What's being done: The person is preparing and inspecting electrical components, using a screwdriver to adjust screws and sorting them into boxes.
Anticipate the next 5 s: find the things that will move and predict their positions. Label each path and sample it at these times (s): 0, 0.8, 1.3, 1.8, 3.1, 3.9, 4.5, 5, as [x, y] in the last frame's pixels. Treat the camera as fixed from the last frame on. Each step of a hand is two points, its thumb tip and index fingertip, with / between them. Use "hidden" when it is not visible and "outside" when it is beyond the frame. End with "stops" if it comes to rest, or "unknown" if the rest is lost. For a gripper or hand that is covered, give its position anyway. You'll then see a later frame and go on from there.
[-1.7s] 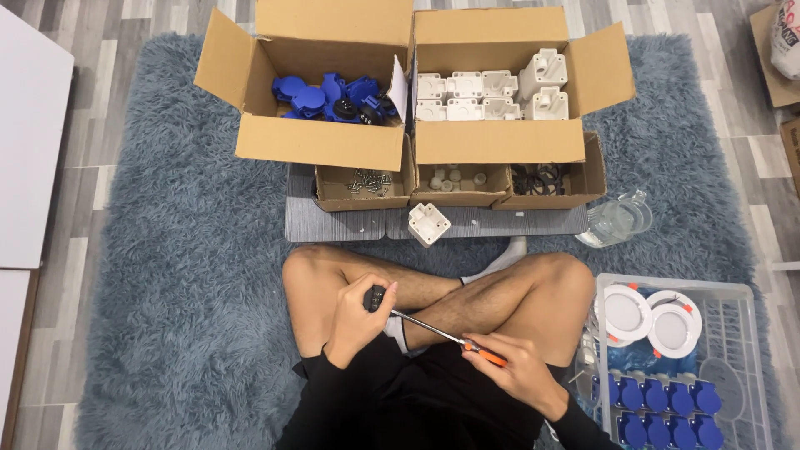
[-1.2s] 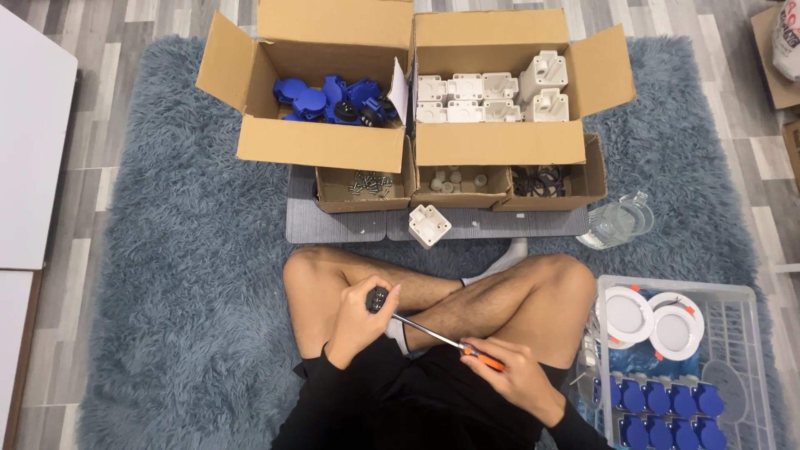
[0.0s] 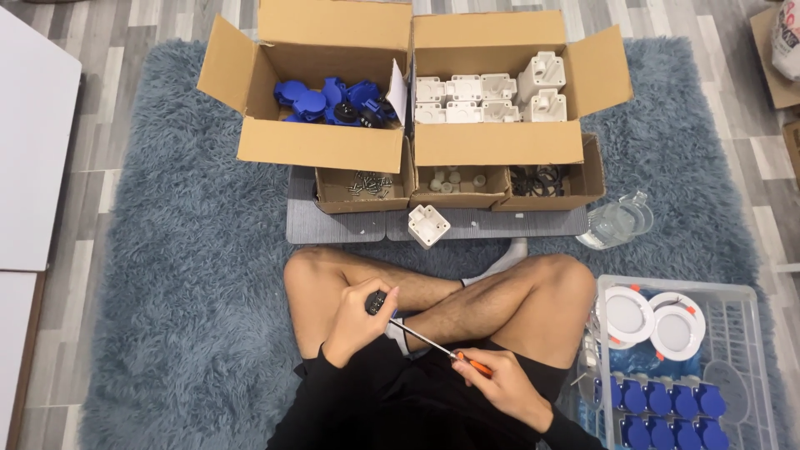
blue lidded socket with black back: [375, 302] [372, 303] [364, 296] [387, 296] [425, 322] [431, 331] [429, 328] [430, 319]
orange-handled screwdriver: [444, 350] [441, 355] [439, 342] [451, 301] [429, 282] stops
left hand: [395, 295]/[392, 301] [392, 296]/[390, 302] [385, 287]/[382, 289] [414, 309]/[395, 272] [411, 303]/[436, 300] [412, 312]/[442, 330] [413, 305]/[440, 309] [420, 311]/[442, 307]
right hand: [459, 368]/[453, 364] [453, 370]/[448, 371] [461, 352]/[445, 361] [447, 310]/[448, 285] [420, 339]/[426, 299] [467, 323]/[444, 325] [421, 356]/[430, 309] [421, 340]/[435, 297]

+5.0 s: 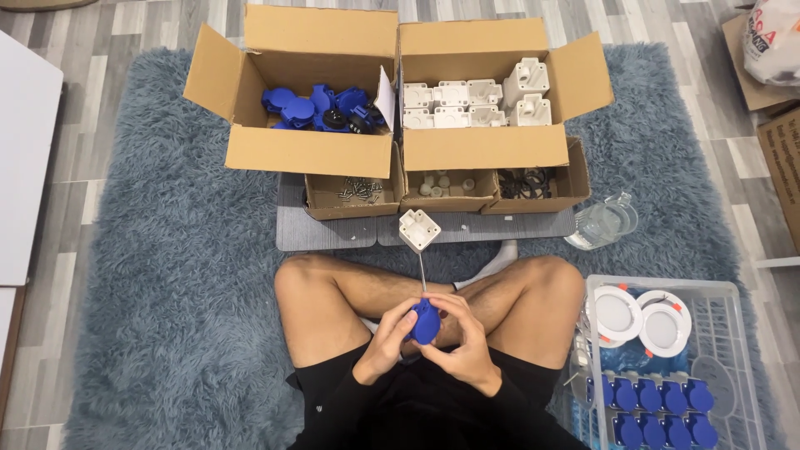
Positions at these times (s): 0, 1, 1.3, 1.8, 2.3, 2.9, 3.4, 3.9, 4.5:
blue lidded socket with black back: [425, 321] [426, 313] [431, 310] [431, 312] [430, 309] [431, 308] [433, 310] [435, 312] [441, 312]
left hand: [415, 313]/[437, 309] [434, 333]/[432, 295] [436, 334]/[429, 288] [420, 314]/[429, 293] [428, 322]/[428, 294] [434, 332]/[425, 294] [435, 335]/[425, 293] [434, 332]/[430, 297] [423, 328]/[423, 286]
right hand: [417, 342]/[430, 299] [432, 327]/[436, 292] [437, 325]/[441, 294] [439, 330]/[441, 300] [436, 332]/[437, 297] [438, 321]/[437, 290] [443, 319]/[441, 291] [433, 330]/[439, 292] [435, 330]/[443, 287]

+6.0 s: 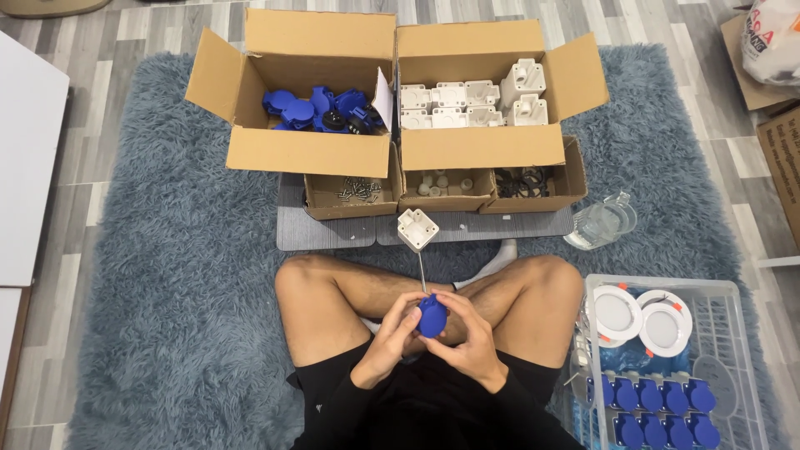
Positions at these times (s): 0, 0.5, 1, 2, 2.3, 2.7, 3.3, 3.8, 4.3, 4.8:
left hand: [417, 313]/[432, 295] [413, 303]/[436, 297] [412, 302]/[435, 306] [432, 331]/[427, 289] [432, 333]/[429, 292] [436, 335]/[426, 285] [431, 329]/[428, 295] [434, 333]/[425, 288] [427, 326]/[426, 296] [433, 343]/[423, 297]
right hand: [423, 339]/[438, 296] [433, 340]/[437, 301] [473, 298]/[452, 305] [439, 322]/[446, 285] [434, 322]/[435, 290] [437, 324]/[440, 295] [438, 327]/[440, 290] [436, 324]/[437, 297] [434, 327]/[434, 294] [433, 332]/[432, 304]

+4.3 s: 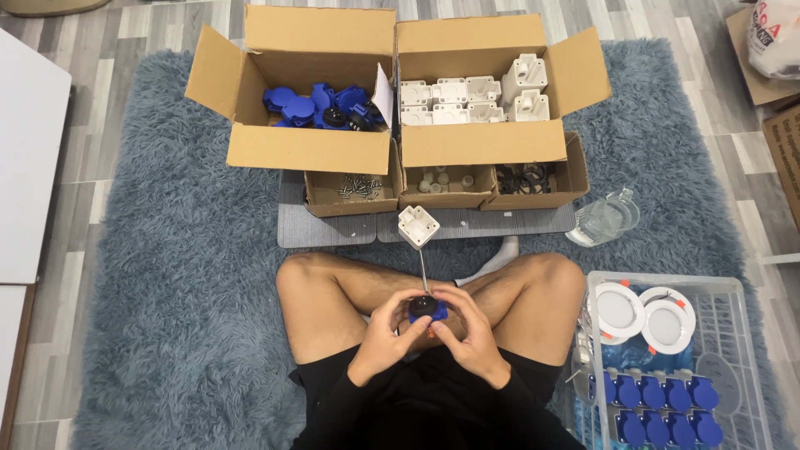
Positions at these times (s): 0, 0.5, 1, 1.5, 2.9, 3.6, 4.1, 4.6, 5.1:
blue lidded socket with black back: [426, 309] [425, 316] [420, 328] [397, 315] hidden hidden [316, 102] stops
left hand: [427, 324]/[425, 294] [432, 341]/[423, 295] [429, 347]/[429, 306] [400, 323]/[408, 300] unknown
right hand: [434, 326]/[434, 293] [432, 330]/[432, 303] [433, 343]/[425, 327] [464, 298]/[463, 282] [458, 286]/[456, 275] [466, 232]/[466, 230] [463, 224]/[463, 224] [436, 226]/[435, 223] [437, 223]/[434, 222]

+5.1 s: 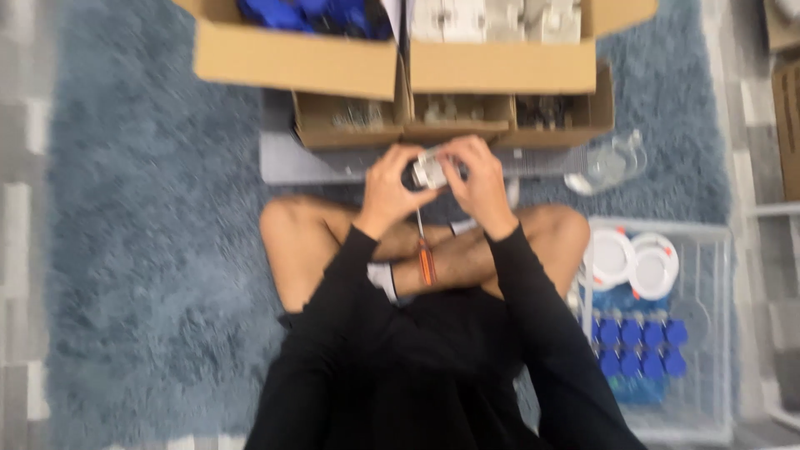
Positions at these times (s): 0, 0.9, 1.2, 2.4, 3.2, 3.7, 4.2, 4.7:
right hand: [443, 158]/[440, 157] [431, 163]/[426, 161] stops

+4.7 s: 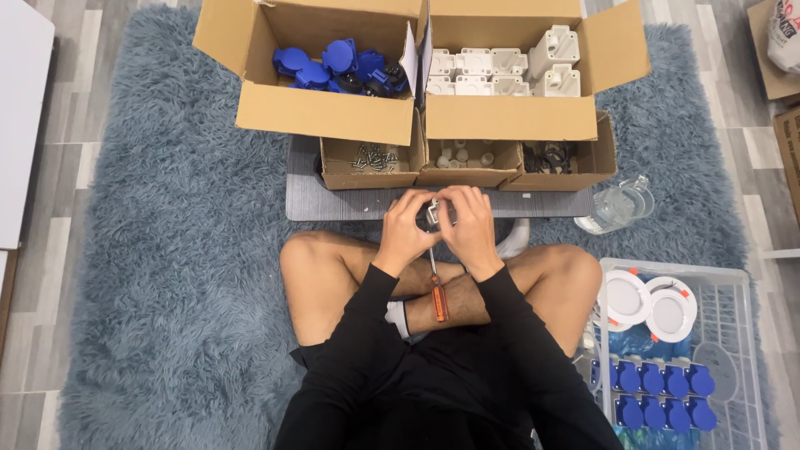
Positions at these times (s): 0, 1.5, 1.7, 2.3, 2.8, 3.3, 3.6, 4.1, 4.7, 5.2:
white plastic junction box: [435, 214] [434, 216] [434, 215] [437, 212] [435, 212] [436, 210] [436, 212] [444, 205] [446, 206] [453, 206]
right hand: [441, 202]/[436, 198] [439, 205]/[432, 201] [439, 204]/[433, 201] [443, 198]/[437, 195] [441, 198]/[436, 196] [439, 196]/[434, 194] [440, 202]/[433, 199] [463, 208]/[456, 205] [484, 215]/[482, 210] [469, 220]/[468, 215]

